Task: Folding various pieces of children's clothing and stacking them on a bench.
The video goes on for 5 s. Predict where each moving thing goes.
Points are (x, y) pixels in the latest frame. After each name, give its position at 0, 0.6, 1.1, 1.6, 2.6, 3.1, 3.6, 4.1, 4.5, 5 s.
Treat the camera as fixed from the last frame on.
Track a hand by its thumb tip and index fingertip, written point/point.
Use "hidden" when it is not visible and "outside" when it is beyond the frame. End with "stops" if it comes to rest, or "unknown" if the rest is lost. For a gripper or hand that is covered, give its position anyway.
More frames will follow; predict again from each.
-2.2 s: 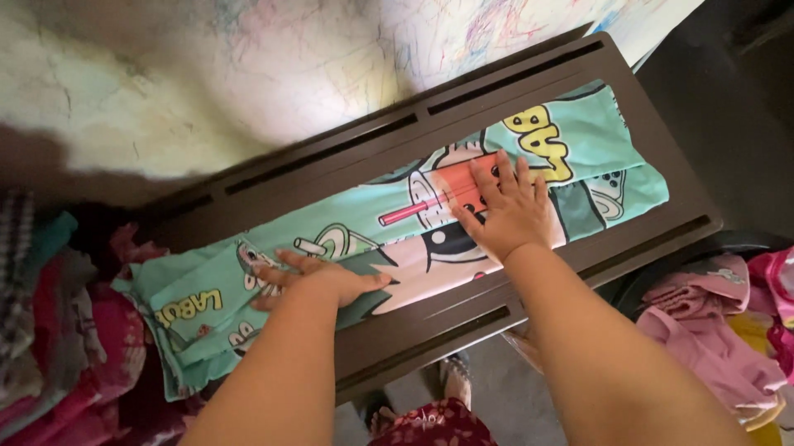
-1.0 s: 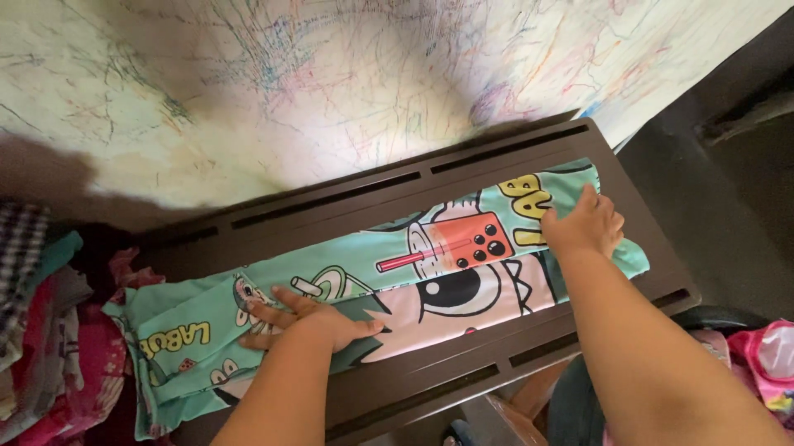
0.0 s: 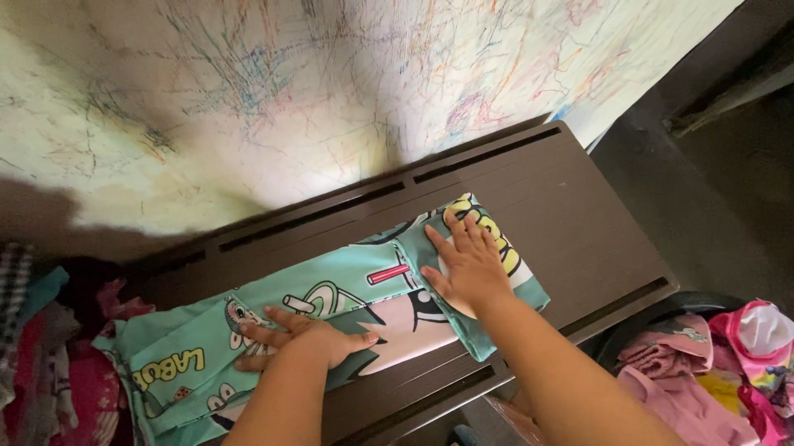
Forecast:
mint green cartoon-print dress: (341, 320) (332, 323) (401, 310) (388, 297) (318, 350) (313, 349) (307, 342) (303, 330) (308, 342) (312, 384)
left hand: (379, 339)/(280, 313) (380, 338)/(277, 309) (381, 332)/(367, 317) (403, 330)/(394, 306) (274, 340)/(283, 338) (248, 350)/(211, 325) (289, 346)/(262, 306) (292, 343)/(264, 299) (297, 337)/(267, 296) (303, 390)/(286, 369)
right hand: (422, 266)/(430, 225) (492, 236)/(496, 225) (452, 254)/(451, 217) (408, 294)/(402, 259) (299, 343)/(307, 296) (291, 356)/(290, 309) (297, 348)/(292, 305) (294, 342)/(288, 302) (304, 342)/(296, 296) (322, 383)/(327, 370)

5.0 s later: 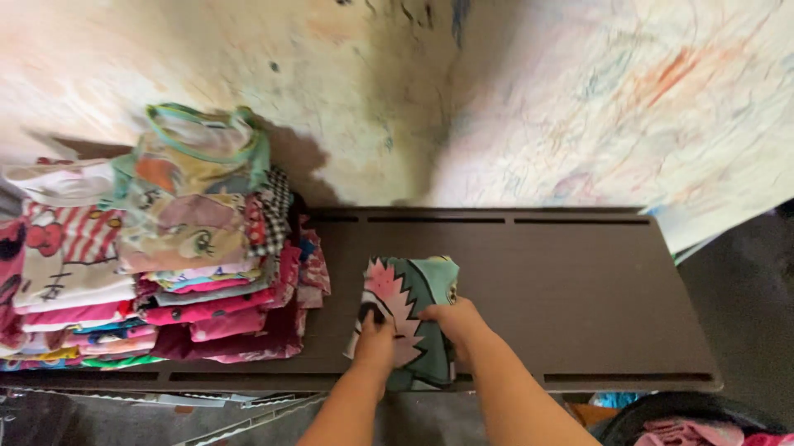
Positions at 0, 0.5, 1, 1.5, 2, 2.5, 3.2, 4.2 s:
mint green cartoon-print dress: (407, 318) (177, 100) (143, 160) (73, 220) (74, 207) (82, 205) (67, 213) hidden
left hand: (397, 321)/(385, 308) (122, 147)/(164, 139) (99, 176)/(122, 178) (25, 267)/(22, 265) (104, 250)/(80, 203) (118, 265)/(71, 202) (144, 254)/(134, 228) (519, 349)/(515, 308)
right hand: (422, 313)/(422, 311) (165, 188)/(156, 154) (129, 219)/(107, 173) (28, 295)/(27, 250) (90, 258)/(84, 210) (102, 262)/(92, 204) outside (528, 368)/(564, 311)

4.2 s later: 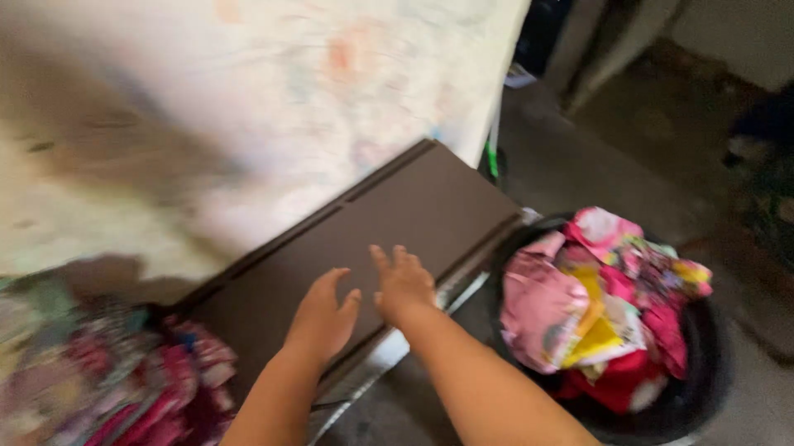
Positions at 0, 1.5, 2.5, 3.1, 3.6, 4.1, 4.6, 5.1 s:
light pink dress: (542, 307) (368, 248) (274, 327) (297, 322) (284, 328) (286, 286) (310, 286) (323, 280)
left hand: (355, 290)/(342, 267) (336, 269)/(355, 252) (215, 336)/(238, 362) (289, 336)/(281, 344) (259, 320)/(276, 326) (184, 358)/(194, 369) (184, 372)/(140, 389) (299, 334)/(271, 320)
right hand: (379, 297)/(378, 245) (344, 267)/(373, 230) (311, 305)/(300, 302) (320, 319)/(355, 282) (295, 324)/(291, 317) (383, 213)/(385, 211) (460, 209)/(465, 201) (415, 236)/(410, 234)

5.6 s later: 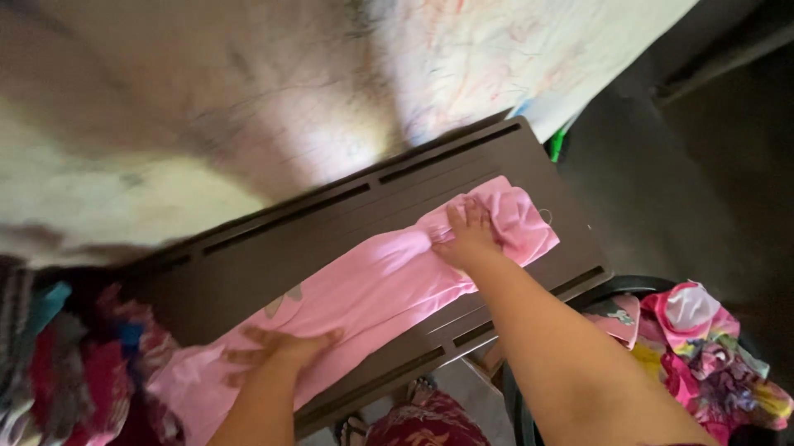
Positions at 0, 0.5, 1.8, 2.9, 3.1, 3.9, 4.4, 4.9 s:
light pink dress: (360, 295) (366, 286) (364, 285) (337, 297) (333, 298) (325, 304) (327, 305) (337, 299)
left hand: (337, 329)/(245, 322) (335, 326)/(237, 304) (373, 308)/(291, 290) (373, 310)/(290, 291) (372, 310)/(287, 291) (372, 308)/(291, 290) stops
right hand: (428, 237)/(450, 199) (436, 250)/(475, 191) (485, 225)/(489, 200) (383, 268)/(389, 224) (387, 275)/(388, 229) (422, 218)/(418, 205) (440, 213)/(441, 200) (437, 180)/(431, 187)

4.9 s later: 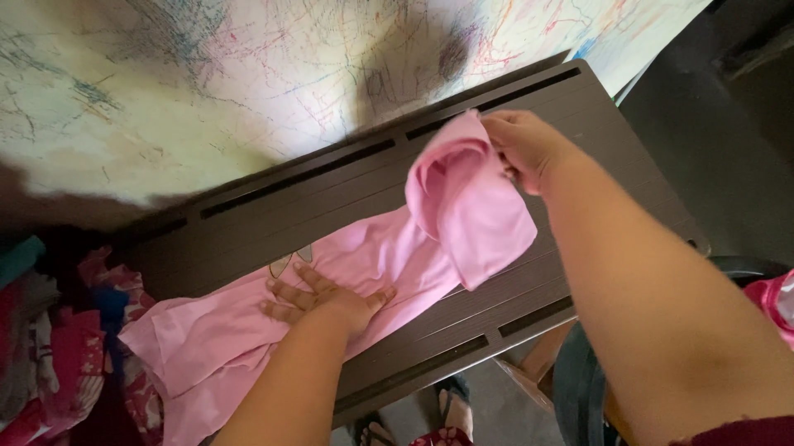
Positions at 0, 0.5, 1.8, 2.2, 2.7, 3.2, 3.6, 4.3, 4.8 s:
light pink dress: (347, 273) (347, 273) (311, 302) (298, 300) (304, 295) (329, 281) (292, 299) (300, 289) (296, 286)
left hand: (395, 291)/(298, 263) (395, 291)/(297, 265) (360, 271)/(360, 261) (350, 263)/(346, 252) (324, 296)/(289, 270) (310, 285)/(324, 276) (246, 282)/(251, 274) (293, 287)/(254, 252) (290, 289)/(250, 250)
right hand: (476, 121)/(467, 131) (445, 146)/(453, 167) (397, 209)/(391, 186) (355, 253)/(355, 211) (382, 238)/(445, 218) (374, 320)/(358, 206) (299, 265)/(298, 243) (284, 290)/(296, 230) (287, 288)/(296, 231)

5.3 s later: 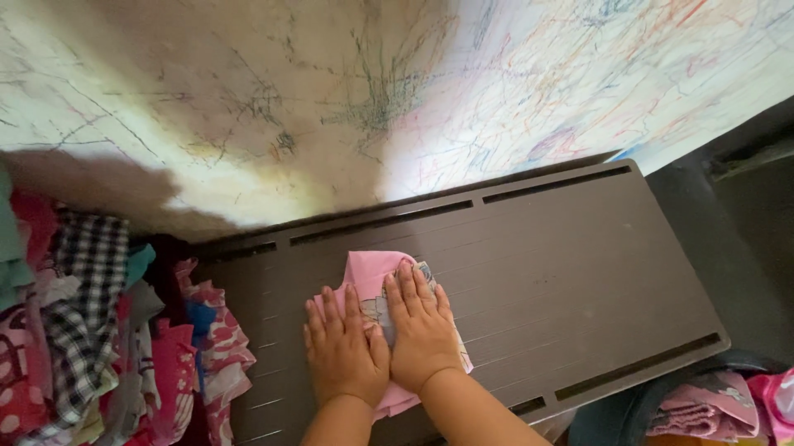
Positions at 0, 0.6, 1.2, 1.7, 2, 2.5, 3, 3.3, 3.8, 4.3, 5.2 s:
light pink dress: (387, 326) (383, 326) (397, 356) (378, 388) outside hidden outside outside outside outside hidden
left hand: (375, 329)/(347, 286) (372, 328)/(348, 287) (421, 403)/(392, 362) (393, 339)/(405, 342) (47, 436)/(171, 362) unknown
right hand: (377, 328)/(392, 275) (376, 325)/(391, 273) (437, 339)/(462, 299) (385, 427)/(375, 369) outside/(107, 423) unknown

